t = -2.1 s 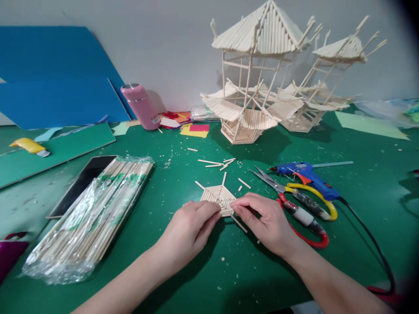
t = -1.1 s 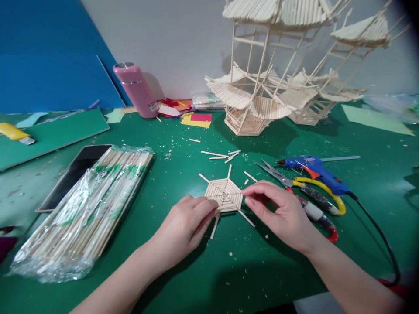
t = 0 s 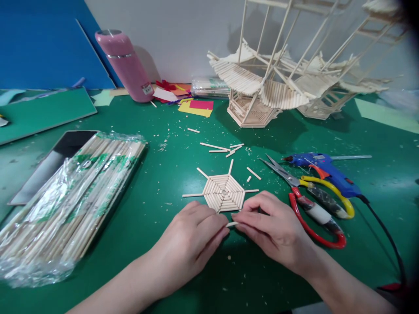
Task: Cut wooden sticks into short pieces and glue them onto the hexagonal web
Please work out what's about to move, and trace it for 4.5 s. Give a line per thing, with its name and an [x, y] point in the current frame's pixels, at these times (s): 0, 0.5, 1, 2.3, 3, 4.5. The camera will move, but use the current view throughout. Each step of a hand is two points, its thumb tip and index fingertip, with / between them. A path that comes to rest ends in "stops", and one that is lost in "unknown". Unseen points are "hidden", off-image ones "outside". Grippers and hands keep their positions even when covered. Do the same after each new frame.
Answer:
thin wooden stick: [231, 224] [230, 215] [230, 214] [230, 214] [237, 211] [233, 211]
left hand: [224, 230]/[232, 230] [216, 218]/[219, 197] [219, 214]/[220, 201] [220, 214]/[220, 204] [219, 212]/[221, 201] [221, 218]/[220, 204]
right hand: [243, 226]/[232, 219] [247, 219]/[238, 216] [245, 215]/[241, 217] [244, 216]/[239, 218] [246, 214]/[244, 214] [247, 211]/[242, 212]

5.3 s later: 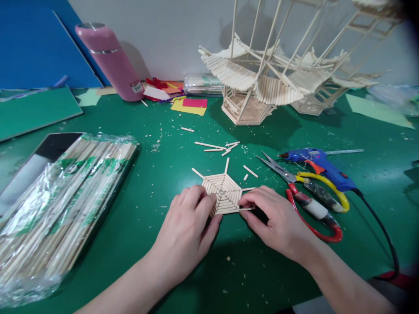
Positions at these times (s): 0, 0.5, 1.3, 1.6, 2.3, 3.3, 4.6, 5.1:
thin wooden stick: [234, 210] [234, 210] [235, 210] [235, 210] [235, 211] [261, 231] [210, 177] [216, 190]
scissors with red and yellow handles: [300, 187] [300, 187] [300, 187] [300, 187] [300, 187] [300, 187] [281, 222] [260, 224]
left hand: [217, 213]/[218, 203] [217, 215]/[217, 204] [218, 214]/[218, 204] [217, 214]/[217, 204] [217, 213]/[218, 204] [247, 237]/[250, 241] [206, 191]/[215, 197] [211, 201]/[223, 204]
right hand: [245, 211]/[240, 208] [245, 211]/[240, 209] [246, 211]/[240, 206] [245, 212]/[238, 204] [246, 213]/[238, 205] [264, 235]/[255, 224] [283, 252]/[282, 210] [257, 263]/[258, 212]

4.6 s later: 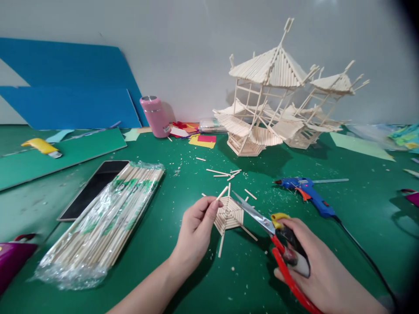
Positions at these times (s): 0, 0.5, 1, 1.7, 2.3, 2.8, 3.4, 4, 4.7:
thin wooden stick: [221, 194] [225, 203] [230, 206] [233, 209] [233, 212] [232, 215] [232, 210] [231, 213] [238, 217]
scissors with red and yellow handles: [276, 235] [258, 235] [260, 239] [262, 245] [263, 243] [265, 245] [265, 243] [266, 245] [270, 249]
left hand: [218, 203]/[223, 209] [222, 210]/[230, 213] [225, 215]/[234, 220] [226, 219]/[232, 228] [228, 217]/[231, 228] [227, 216]/[230, 232] [226, 214]/[227, 226] [225, 217]/[228, 224] [229, 220]/[233, 230]
right hand: [278, 261]/[276, 225] [257, 267]/[257, 226] [265, 263]/[258, 232] [262, 271]/[264, 248] [274, 265]/[265, 245] [272, 265]/[266, 247] [270, 264]/[266, 249] [268, 264]/[265, 249] [273, 270]/[269, 252]

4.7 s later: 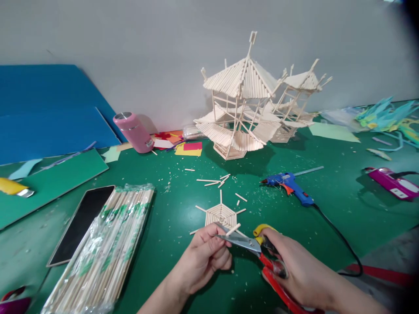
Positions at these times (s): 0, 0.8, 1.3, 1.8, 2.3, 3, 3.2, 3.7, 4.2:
thin wooden stick: [230, 232] [227, 228] [224, 226] [223, 222] [226, 231] [225, 227] [223, 222] [223, 223] [219, 216]
scissors with red and yellow handles: [263, 250] [259, 248] [256, 244] [254, 245] [257, 249] [257, 246] [253, 243] stops
left hand: [223, 237]/[227, 246] [223, 233]/[226, 243] [221, 232]/[224, 238] [220, 228]/[224, 240] [222, 239]/[225, 251] [223, 234]/[227, 244] [220, 229]/[224, 239] [218, 229]/[225, 242] [216, 226]/[223, 225]
right hand: [267, 268]/[262, 253] [262, 265]/[262, 253] [255, 270]/[257, 250] [260, 265]/[258, 255] [257, 270]/[256, 247] [260, 263]/[259, 252] [253, 268]/[254, 245] [257, 276]/[249, 243] [253, 263]/[255, 260]

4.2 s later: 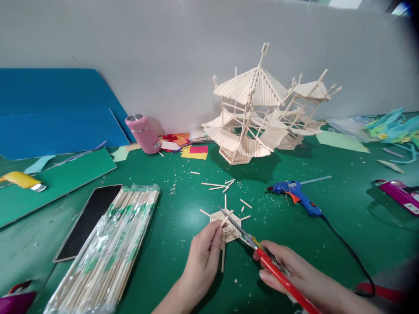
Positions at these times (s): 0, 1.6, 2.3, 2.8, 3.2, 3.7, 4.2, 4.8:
thin wooden stick: [225, 221] [223, 220] [219, 221] [217, 221] [217, 225] [219, 230] [222, 235] [228, 234]
scissors with red and yellow handles: [259, 250] hidden [267, 239] [271, 213] [259, 242] [258, 247] [260, 252] [269, 236]
left hand: [221, 231]/[229, 230] [216, 232]/[222, 229] [216, 226]/[221, 229] [214, 225]/[220, 229] [215, 230]/[223, 231] [220, 236]/[230, 238] [223, 238]/[229, 252] [226, 236]/[234, 245]

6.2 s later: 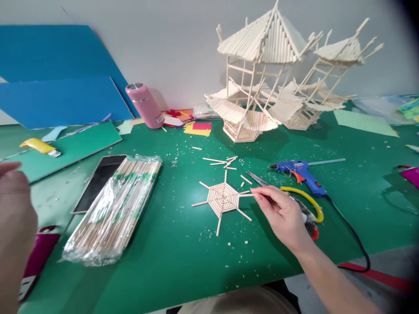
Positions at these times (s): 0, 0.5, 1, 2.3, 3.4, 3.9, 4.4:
thin wooden stick: [246, 195] [232, 206] [226, 194] [226, 192] [207, 190] hidden hidden
right hand: [257, 198]/[251, 194] [241, 209]/[235, 206] [241, 222]/[232, 217] [246, 284]/[241, 232] [234, 233]/[234, 228] [235, 215]/[236, 221] [180, 299]/[179, 272]

